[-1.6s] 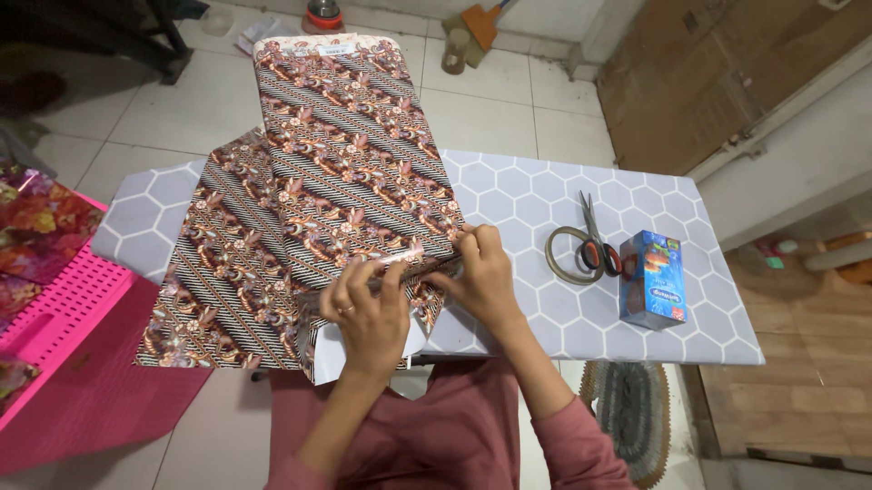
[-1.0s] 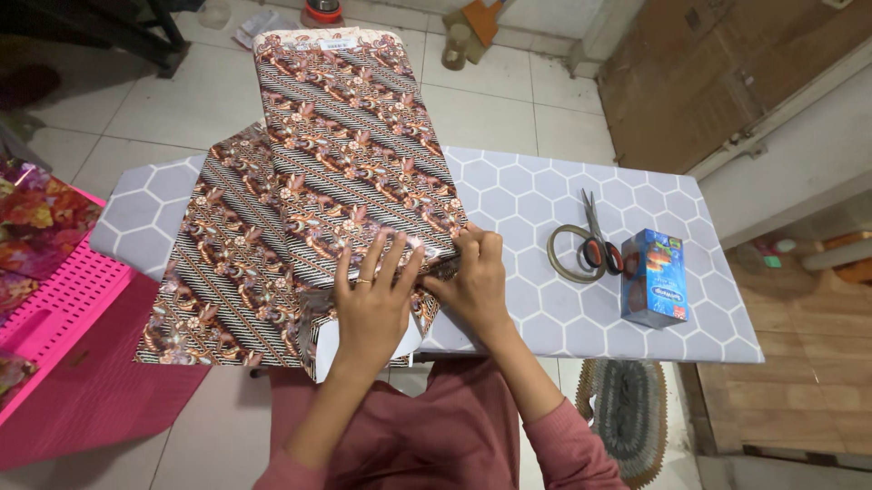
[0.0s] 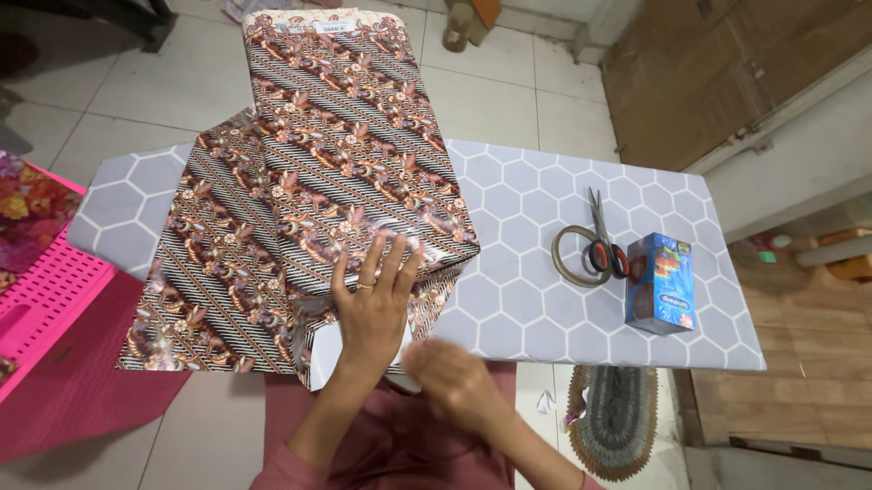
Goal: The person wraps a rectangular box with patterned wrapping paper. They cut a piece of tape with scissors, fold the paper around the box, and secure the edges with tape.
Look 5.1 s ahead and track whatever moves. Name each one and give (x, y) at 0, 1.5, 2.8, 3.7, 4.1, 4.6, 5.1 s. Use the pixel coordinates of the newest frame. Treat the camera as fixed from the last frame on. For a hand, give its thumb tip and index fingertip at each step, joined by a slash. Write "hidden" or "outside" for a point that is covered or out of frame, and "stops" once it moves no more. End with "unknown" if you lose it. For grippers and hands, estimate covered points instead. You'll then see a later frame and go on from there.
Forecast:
left hand: (399, 280)/(419, 245) (305, 310)/(310, 303) (332, 320)/(334, 312) (328, 312)/(332, 295) (314, 319)/(330, 296) (299, 327)/(322, 304) (291, 321)/(319, 303)
right hand: (429, 377)/(408, 362) (416, 318)/(387, 294) (412, 320)/(384, 294) (357, 313)/(366, 312) (362, 305)/(372, 307) (341, 342)/(344, 314) (327, 321)/(328, 314)

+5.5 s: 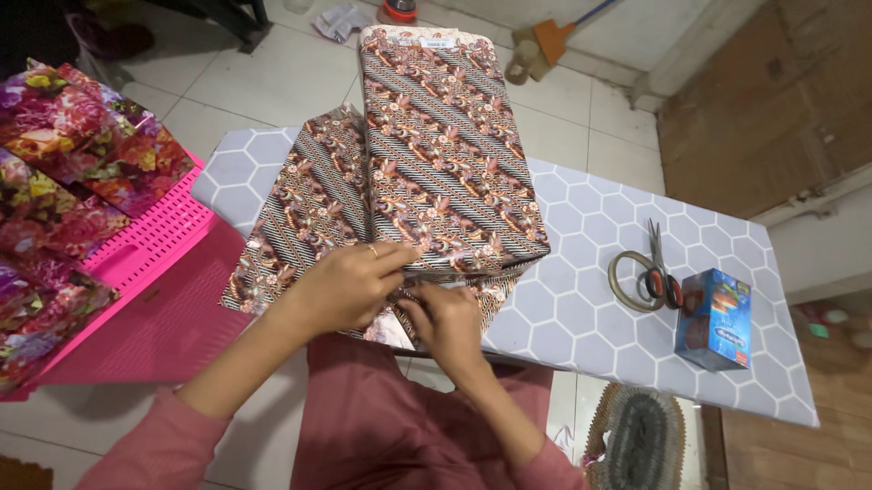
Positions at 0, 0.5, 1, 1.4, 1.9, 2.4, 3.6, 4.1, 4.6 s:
left hand: (381, 293)/(394, 279) (391, 279)/(409, 269) (404, 272)/(421, 256) (403, 270)/(421, 252) (402, 274)/(417, 254) (406, 267)/(411, 255) (428, 279)/(420, 251) (435, 274)/(419, 248) (433, 273)/(422, 248)
right hand: (399, 304)/(411, 295) (428, 285)/(436, 287) (432, 277)/(444, 283) (433, 276)/(446, 284) (435, 278)/(443, 282) (437, 277)/(444, 280) (458, 383)/(452, 369) (525, 328)/(533, 305) (485, 299)/(487, 286)

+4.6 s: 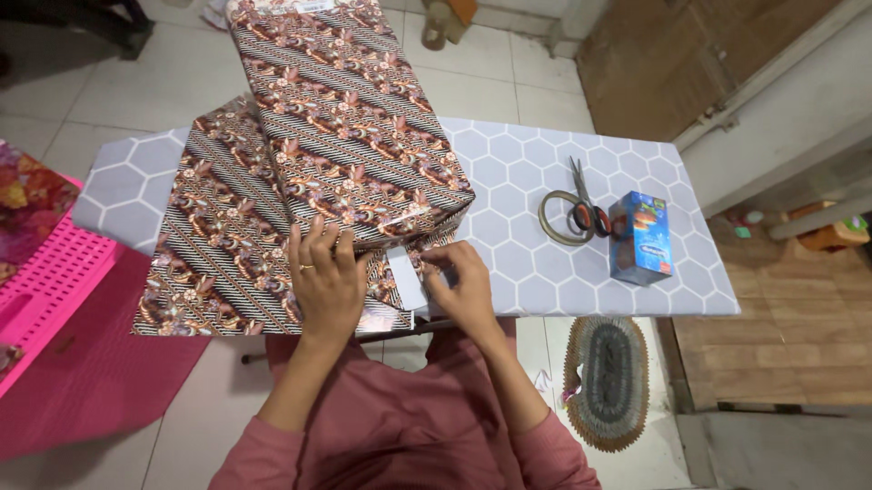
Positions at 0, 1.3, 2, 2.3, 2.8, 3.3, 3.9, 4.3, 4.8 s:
left hand: (370, 255)/(348, 233) (365, 255)/(346, 236) (364, 258)/(347, 238) (364, 258)/(346, 239) (366, 258)/(347, 239) (363, 261)/(348, 240) (362, 265)/(342, 244) (346, 264)/(322, 249) (344, 271)/(319, 252)
right hand: (426, 269)/(425, 256) (412, 271)/(413, 256) (418, 270)/(419, 264) (422, 261)/(424, 256) (431, 252)/(430, 245) (436, 237)/(437, 232) (568, 280)/(574, 281) (578, 273)/(583, 282) (648, 326)/(656, 325)

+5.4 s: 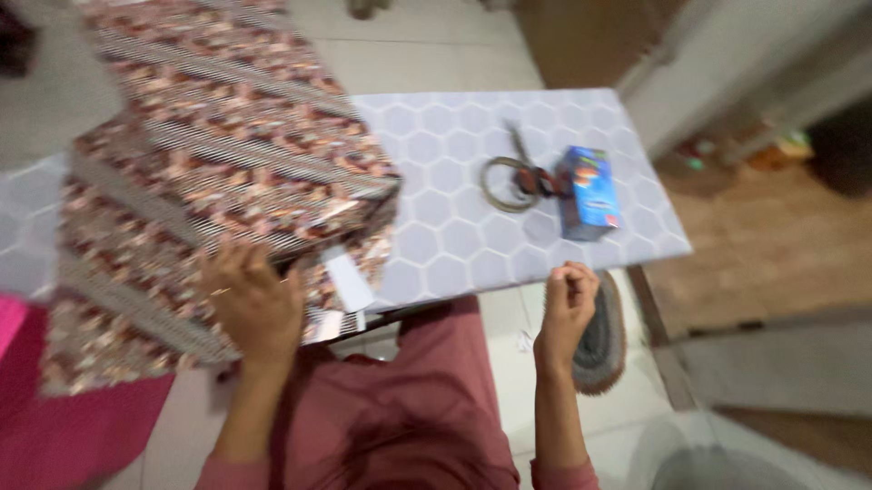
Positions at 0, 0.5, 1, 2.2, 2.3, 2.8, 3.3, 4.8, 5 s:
box wrapped in brown batik-patterned paper: (245, 136) (247, 127) (253, 127) (238, 121) (234, 121) (231, 116) (232, 110) stops
left hand: (296, 271)/(264, 253) (297, 261)/(270, 241) (302, 257)/(271, 244) (301, 259)/(274, 227) (304, 257)/(272, 226) (301, 254)/(249, 190) (310, 241)/(245, 185) (308, 234)/(238, 191) (307, 235)/(241, 193)
right hand: (556, 274)/(555, 275) (331, 267)/(336, 262) (355, 254)/(359, 254) (358, 246)/(348, 247) (351, 239)/(343, 241) (342, 227)/(341, 223) (342, 218)/(358, 203) (324, 226)/(332, 219) (316, 225)/(328, 217)

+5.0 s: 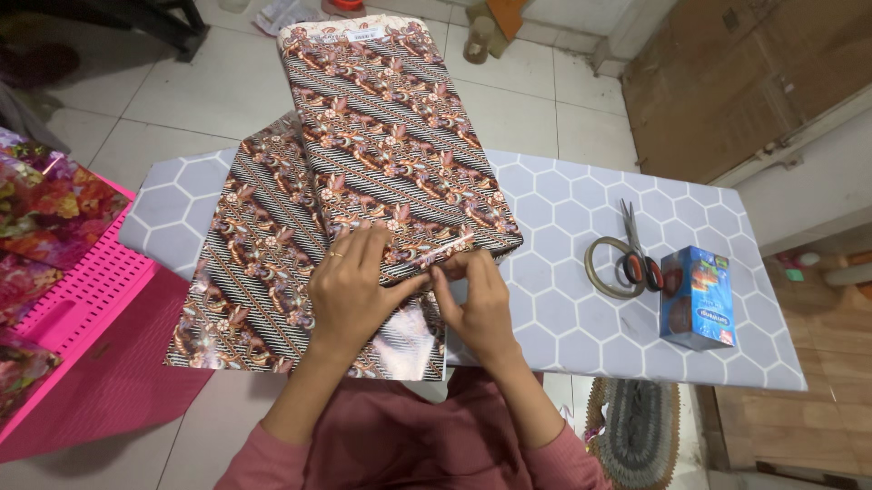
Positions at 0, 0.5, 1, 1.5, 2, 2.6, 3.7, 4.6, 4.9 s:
box wrapped in brown batik-patterned paper: (395, 150) (394, 153) (390, 161) (401, 168) (472, 116) (537, 133) (528, 105) (463, 223) (432, 217)
left hand: (424, 277)/(381, 228) (424, 281)/(381, 236) (373, 265)/(331, 218) (334, 167)/(346, 178) (418, 145)/(355, 99) outside (456, 272)/(400, 238) (297, 164)/(316, 160) (320, 95)/(337, 104)
right hand: (436, 271)/(451, 267) (443, 262)/(477, 272) (512, 173)/(502, 173) (478, 168)/(460, 173) (552, 180)/(543, 146) (674, 106)/(654, 55) (529, 192)/(516, 176) (566, 232)/(560, 195) (522, 227)/(513, 207)

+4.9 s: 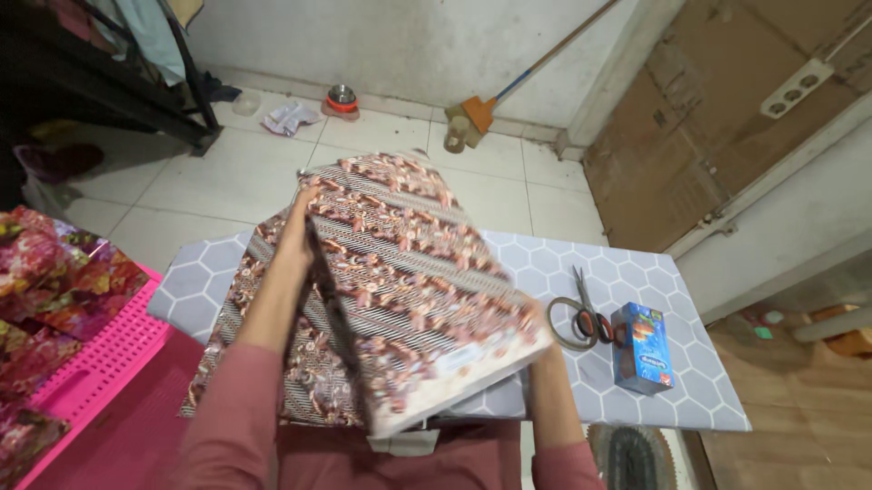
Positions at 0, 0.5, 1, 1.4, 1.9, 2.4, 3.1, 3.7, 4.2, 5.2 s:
box wrapped in brown batik-patterned paper: (411, 283) (404, 284) (402, 284) (403, 280) (399, 282) (395, 278) (395, 274) (391, 272) (393, 265) (388, 277)
left hand: (317, 184)/(331, 190) (392, 303)/(356, 241) (406, 373)/(417, 350) (411, 377)/(415, 361) (409, 378)/(417, 360) (389, 372)/(406, 356) (394, 411)/(383, 398) (355, 383)/(360, 374) (360, 375)/(363, 368) (390, 407)/(376, 381)
right hand: (490, 291)/(483, 274) (488, 299)/(477, 291) (442, 423)/(443, 412) (405, 360)/(405, 342) (415, 370)/(418, 343) (402, 365)/(404, 336) (406, 352)/(404, 328) (414, 363)/(410, 359) (410, 355)/(407, 351) (407, 396)/(399, 367)

